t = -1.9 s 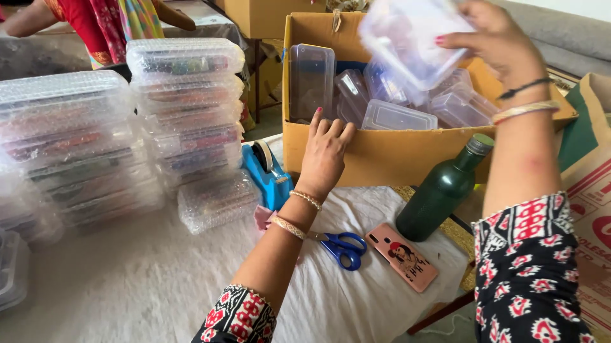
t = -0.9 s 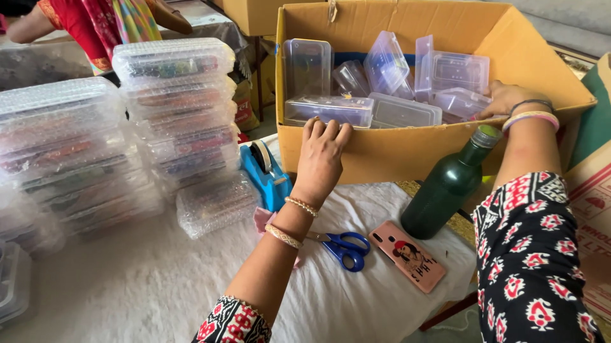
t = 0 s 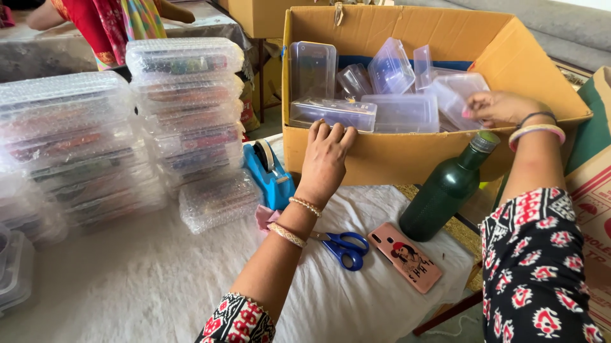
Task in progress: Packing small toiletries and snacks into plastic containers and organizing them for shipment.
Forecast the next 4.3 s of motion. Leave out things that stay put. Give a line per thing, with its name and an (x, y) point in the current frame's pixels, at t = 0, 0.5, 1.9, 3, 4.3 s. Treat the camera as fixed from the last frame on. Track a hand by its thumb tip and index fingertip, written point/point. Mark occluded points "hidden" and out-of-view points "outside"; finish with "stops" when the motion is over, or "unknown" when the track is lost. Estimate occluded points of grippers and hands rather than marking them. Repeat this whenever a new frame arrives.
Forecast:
clear plastic container: (461, 99) (399, 35) (316, 72) hidden hidden
large cardboard box of containers: (424, 103) (419, 101) (335, 140) stops
left hand: (336, 150)/(351, 129) (333, 147)/(349, 129) (222, 296)/(224, 268) (166, 338)/(167, 304) (168, 333)/(169, 299)
right hand: (464, 115)/(465, 113) (418, 38)/(416, 28) (370, 116)/(382, 104) (353, 88)/(372, 79) (330, 72)/(335, 46)

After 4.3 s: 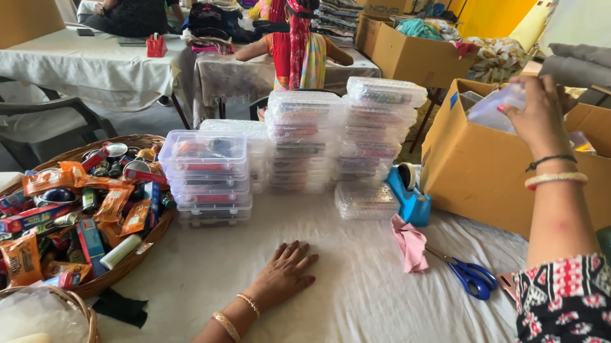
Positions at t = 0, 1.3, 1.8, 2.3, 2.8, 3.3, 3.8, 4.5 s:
clear hinged plastic container: (496, 108) (323, 238) (315, 241) (315, 236) (297, 233) (300, 240) (306, 241) (301, 236)
pink cloth: (410, 244) (403, 245) (318, 224) (343, 223) (336, 226) (311, 240) (347, 233) (406, 230)
left hand: (313, 278)/(315, 254) (312, 278)/(298, 220) (309, 276)/(291, 216) (309, 267)/(299, 227) (267, 225)/(269, 219) (274, 228)/(278, 233) (274, 226)/(277, 233) (267, 226)/(264, 227)
right hand: (499, 112)/(513, 91) (393, 225)/(394, 221) (310, 244)/(310, 224) (347, 219)/(342, 222) (337, 246)/(332, 217) (314, 268)/(313, 261) (347, 217)/(352, 223) (330, 262)/(327, 234)

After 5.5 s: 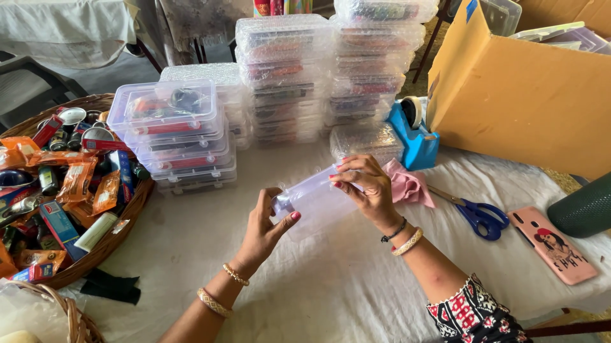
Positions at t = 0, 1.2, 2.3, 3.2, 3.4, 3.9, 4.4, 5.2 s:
clear hinged plastic container: (313, 195) (297, 178) (308, 176) (303, 183) (309, 189) (303, 175) stops
left hand: (299, 214)/(285, 196) (292, 211)/(275, 190) (306, 219)/(291, 194) (287, 224)/(288, 207) (298, 239)/(290, 226) (286, 221)/(280, 211) (295, 222)/(299, 201) (252, 202)/(253, 194)
right hand: (333, 184)/(332, 177) (468, 126)/(488, 119) (346, 171)/(348, 168) (516, 143)/(525, 151) (511, 147)/(515, 151) (499, 154)/(523, 153) (423, 148)/(425, 170) (340, 186)/(339, 177)

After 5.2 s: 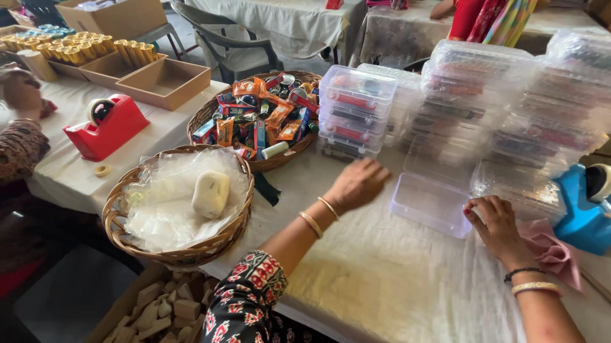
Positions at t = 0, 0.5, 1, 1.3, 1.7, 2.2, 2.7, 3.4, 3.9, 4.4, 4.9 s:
clear hinged plastic container: (434, 189) (434, 189) (434, 189) (434, 189) (434, 189) (434, 189) (434, 189) (434, 189) (434, 189) (438, 191) (475, 233)
pink cloth: (552, 251) (552, 251) (552, 251) (520, 247) (526, 240) (413, 187) (426, 206) (471, 189) (470, 197) (470, 204) (522, 236)
small orange packet: (279, 114) (278, 105) (291, 97) (390, 153) (405, 186) hidden hidden (439, 195) (443, 191) (447, 194) (344, 191)
left hand: (381, 182)/(385, 177) (283, 122)/(279, 107) (288, 99)/(284, 98) (376, 145)/(378, 143) (391, 175)/(394, 176) (406, 199)/(417, 191) (422, 219)/(423, 210) (411, 207)/(415, 187) (420, 206)/(421, 201) (444, 203)/(435, 193) (330, 178)/(330, 182)
right hand: (466, 212)/(468, 205) (465, 214)/(466, 204) (491, 220)/(505, 207) (503, 226)/(506, 225) (517, 244)/(526, 226) (405, 222)/(412, 192) (411, 233)/(420, 214) (471, 198)/(475, 194) (471, 208)/(465, 199) (469, 219)/(465, 203) (529, 248)/(520, 234)

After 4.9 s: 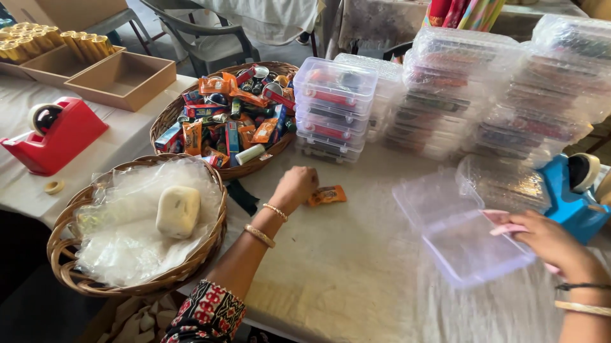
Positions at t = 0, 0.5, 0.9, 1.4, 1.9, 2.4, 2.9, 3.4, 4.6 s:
clear hinged plastic container: (462, 229) (534, 255) stops
pink cloth: (508, 227) (553, 233) (549, 221) (449, 226) (412, 219) (415, 222) (401, 225) (423, 248) (405, 225)
small blue toothpaste box: (278, 122) (278, 122) (279, 118) (272, 102) (320, 144) (377, 193) stops
small dark green bottle: hidden hidden hidden hidden hidden (289, 118) (279, 116) (291, 134) (368, 205)
left hand: (313, 178)/(314, 181) (255, 144)/(252, 137) (269, 130)/(268, 126) (275, 121)/(256, 110) (396, 222)/(393, 216) (363, 191)/(366, 183) (290, 132)/(287, 122) (279, 112)/(275, 104) (356, 181)/(354, 172)
right hand: (514, 236)/(505, 223) (565, 238)/(551, 236) (561, 206)/(553, 198) (447, 212)/(440, 206) (402, 233)/(406, 205) (401, 229)/(406, 207) (397, 237)/(395, 212) (413, 236)/(405, 228) (399, 242)/(397, 208)

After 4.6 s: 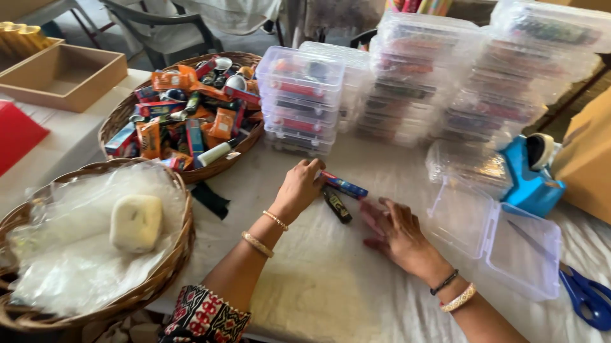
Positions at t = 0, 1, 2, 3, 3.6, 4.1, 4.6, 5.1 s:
pink cloth: (374, 219) (373, 226) (374, 222) (366, 243) (391, 214) (388, 206) (388, 214) (350, 238)
small round gold container: hidden hidden (219, 75) (376, 210) (306, 215) (312, 210) (317, 205) hidden
left hand: (325, 176)/(322, 168) (219, 109)/(209, 94) (234, 88)/(233, 83) (372, 212)/(375, 199) (310, 213)/(318, 204) (329, 209)/(327, 207) (72, 249)/(61, 245) (106, 263)/(89, 233)
right hand: (370, 235)/(366, 202) (370, 239)/(367, 223) (369, 238)/(369, 223) (372, 223)/(378, 189) (387, 218)/(393, 186) (386, 225)/(383, 201) (391, 212)/(389, 198) (221, 228)/(210, 206)

